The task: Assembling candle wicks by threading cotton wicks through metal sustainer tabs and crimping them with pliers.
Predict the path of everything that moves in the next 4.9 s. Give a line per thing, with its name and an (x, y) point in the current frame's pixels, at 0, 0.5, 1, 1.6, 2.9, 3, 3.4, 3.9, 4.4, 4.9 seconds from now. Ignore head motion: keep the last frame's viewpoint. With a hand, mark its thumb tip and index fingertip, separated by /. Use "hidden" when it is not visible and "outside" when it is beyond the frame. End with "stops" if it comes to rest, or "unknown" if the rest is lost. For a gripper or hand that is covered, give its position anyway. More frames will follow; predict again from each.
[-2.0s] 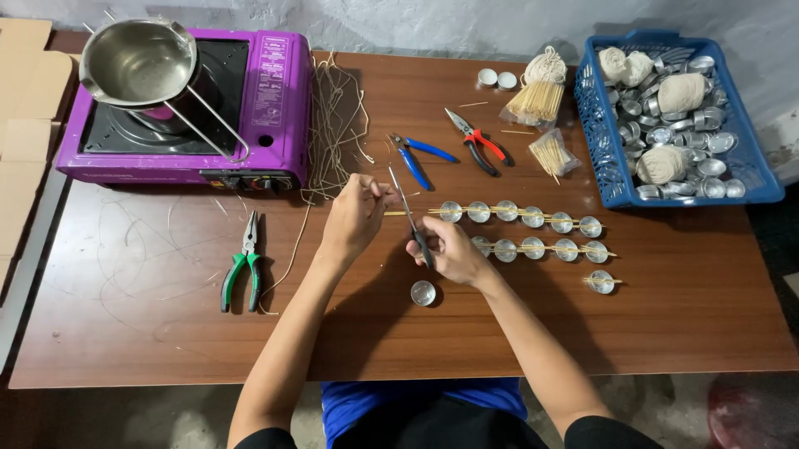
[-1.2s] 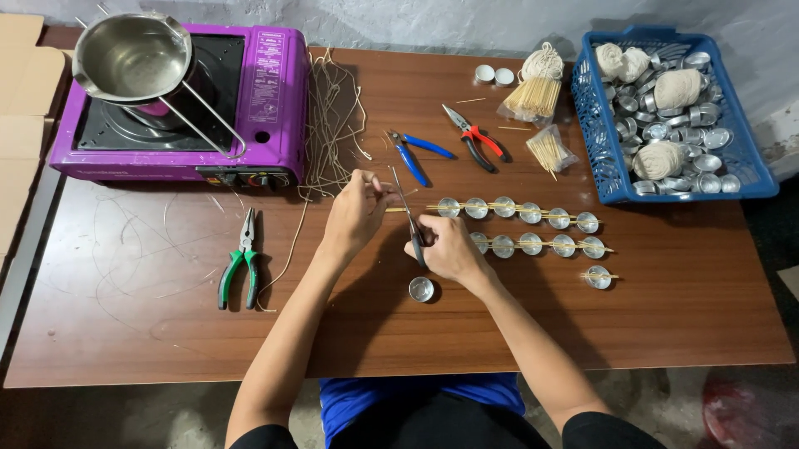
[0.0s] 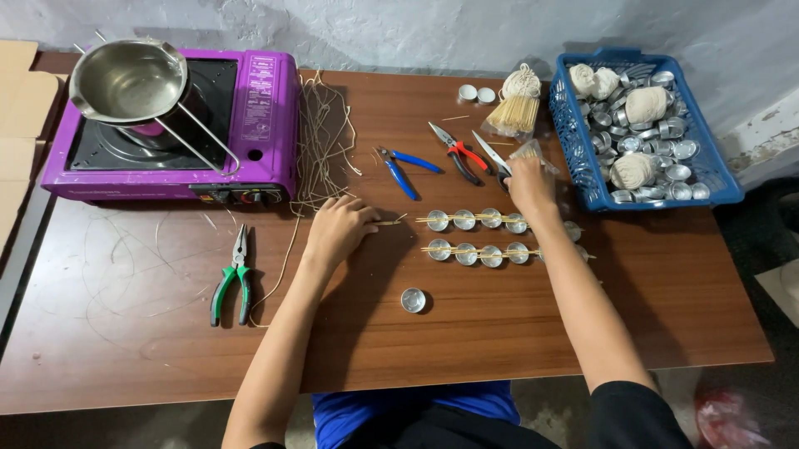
wooden toothpick wick holder: (383, 223) (383, 223) (383, 223) (372, 222) (412, 209) (412, 210) (406, 211) stops
short cut wick piece: (402, 217) (402, 217) (397, 212) hidden (401, 201) (401, 201) (407, 209) hidden hidden hidden
left hand: (375, 230)/(371, 221) (368, 226)/(361, 217) (359, 210)/(352, 200) (340, 178)/(340, 173) (404, 208)/(398, 197) (402, 208)/(396, 198) (407, 216)/(402, 197) (403, 215)/(406, 204) (408, 220)/(411, 213) (411, 221)/(411, 214)
right hand: (506, 181)/(506, 169) (414, 211)/(411, 210) (404, 213)/(409, 212) (382, 220)/(384, 206) (420, 217)/(420, 211) (420, 217)/(420, 211) (417, 218)/(414, 213) (418, 221)/(415, 215) (414, 221)/(413, 208) (415, 221)/(410, 215)

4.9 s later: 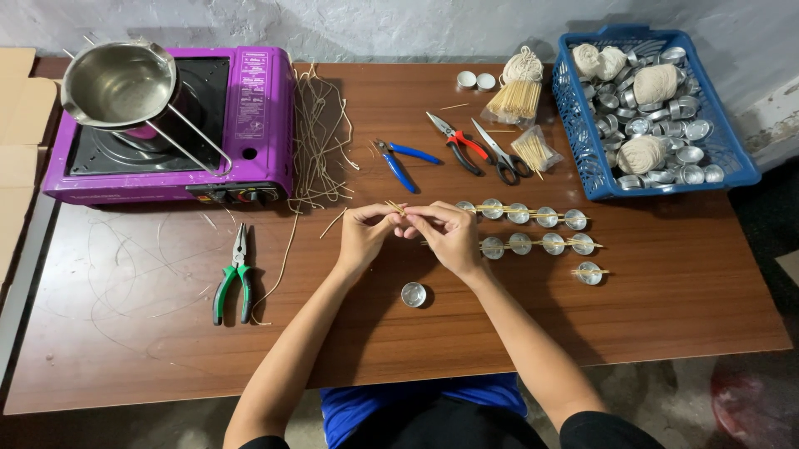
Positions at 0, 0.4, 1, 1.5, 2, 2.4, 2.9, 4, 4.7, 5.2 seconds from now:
wooden toothpick wick holder: (399, 210) (400, 214) (401, 217) (405, 219) (408, 219) (406, 217) (409, 216) (411, 218) (412, 218) (422, 215)
right hand: (409, 215)/(403, 210) (409, 216)/(403, 211) (409, 222)/(405, 216) (411, 220)/(406, 215) (412, 220)/(409, 215) (410, 221)/(406, 213) (410, 217)/(406, 214) (415, 217)/(412, 217) (415, 218)/(413, 216) (415, 222)/(416, 194)

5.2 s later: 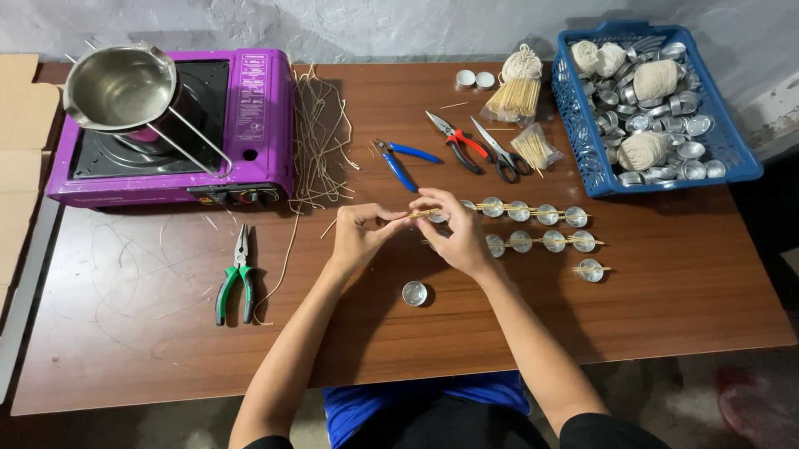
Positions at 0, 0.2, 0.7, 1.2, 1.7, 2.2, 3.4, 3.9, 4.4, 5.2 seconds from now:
aluminium tealight cup: (415, 293) (415, 293) (415, 293) (415, 293) (415, 293) (415, 293) (415, 293) (415, 293) (426, 293) (563, 265)
wooden toothpick wick holder: (422, 213) (422, 210) (423, 210) (420, 210) (425, 215) (418, 275) (419, 289) (420, 288) (426, 292) (560, 265)
short cut wick piece: hidden hidden hidden (416, 210) (423, 217) (418, 277) (417, 291) (418, 291) (426, 293) (562, 265)
left hand: (410, 223)/(408, 216) (411, 221)/(409, 216) (415, 220)/(411, 212) (418, 219)/(412, 214) (415, 224)/(411, 218) (399, 286)/(398, 278) (405, 302)/(404, 290) (398, 305)/(399, 289) (407, 315)/(406, 286) (415, 260)/(404, 260)
right hand: (415, 220)/(416, 192) (414, 222)/(418, 195) (415, 220)/(420, 192) (419, 220)/(415, 205) (433, 212)/(431, 210) (431, 272)/(426, 272) (434, 288)/(431, 288) (425, 307)/(428, 277) (424, 307)/(427, 281) (558, 280)/(565, 255)

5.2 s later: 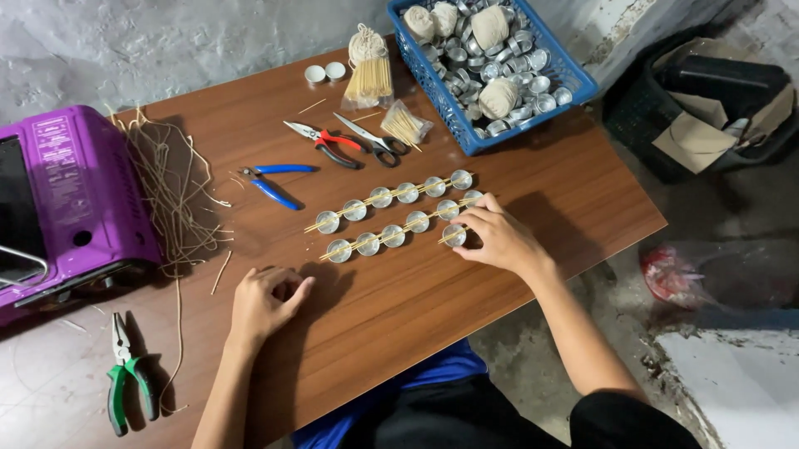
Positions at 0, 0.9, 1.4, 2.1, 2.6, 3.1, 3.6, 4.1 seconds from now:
aluminium tealight cup: hidden hidden hidden hidden hidden (454, 83) (474, 54) (480, 59)
left hand: (314, 284)/(303, 287) (313, 281)/(304, 287) (314, 282)/(305, 286) (311, 279)/(303, 283) (296, 271)/(294, 280) stops
right hand: (456, 251)/(453, 225) (461, 249)/(460, 224) (464, 251)/(464, 225) (491, 164)/(493, 152) (454, 76)/(482, 87) (455, 76)/(463, 91) (470, 42)/(464, 42) (475, 58)/(473, 51)

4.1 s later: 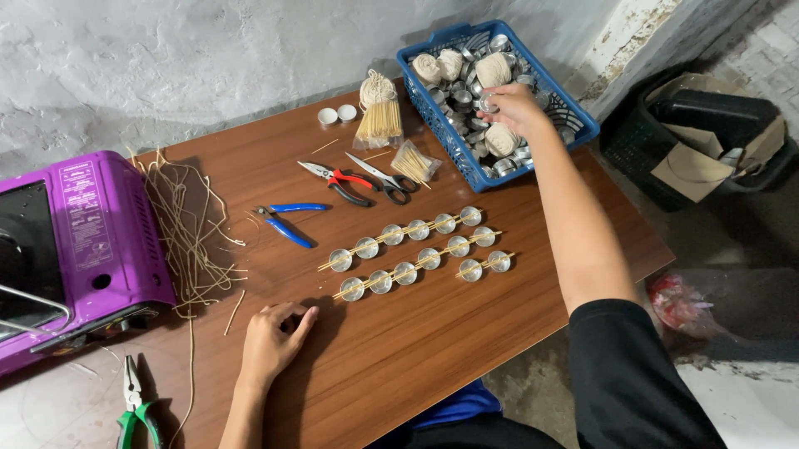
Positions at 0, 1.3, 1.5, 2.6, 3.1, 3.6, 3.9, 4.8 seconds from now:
aluminium tealight cup: hidden hidden hidden (446, 189) (338, 346) stops
left hand: (315, 312)/(311, 319) (315, 313)/(313, 319) (316, 313)/(312, 319) (308, 311)/(306, 316) (220, 308)/(205, 295) (230, 252)/(220, 256) (223, 257)/(224, 252) (219, 254)/(214, 248)
right hand: (483, 102)/(481, 95) (497, 147)/(477, 142) (501, 139)/(488, 146) (449, 213)/(435, 167) (339, 369)/(323, 341) (344, 300)/(334, 272) (308, 234)/(304, 203) (289, 228)/(301, 206)

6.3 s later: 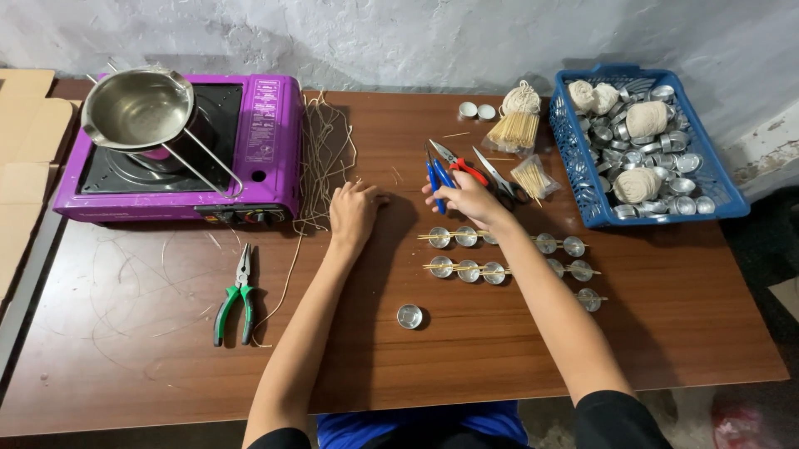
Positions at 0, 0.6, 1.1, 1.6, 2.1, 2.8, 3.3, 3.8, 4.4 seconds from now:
blue-handled cutters: (437, 180) (430, 194) (428, 194) (428, 195) (429, 195) (432, 188) (440, 195) (437, 179) (408, 170)
left hand: (386, 201)/(382, 195) (386, 200)/(377, 203) (384, 195)/(379, 198) (381, 195)/(380, 197) (382, 194)/(379, 196) (379, 192)/(374, 193) (383, 190)/(378, 168) (370, 190)/(369, 186) (358, 212)/(361, 202)
right hand: (433, 194)/(428, 180) (429, 217)/(436, 202) (425, 211)/(429, 202) (420, 211)/(427, 200) (421, 208)/(426, 198) (425, 198)/(429, 197) (440, 206)/(444, 188) (432, 199)/(446, 180) (402, 185)/(426, 159)

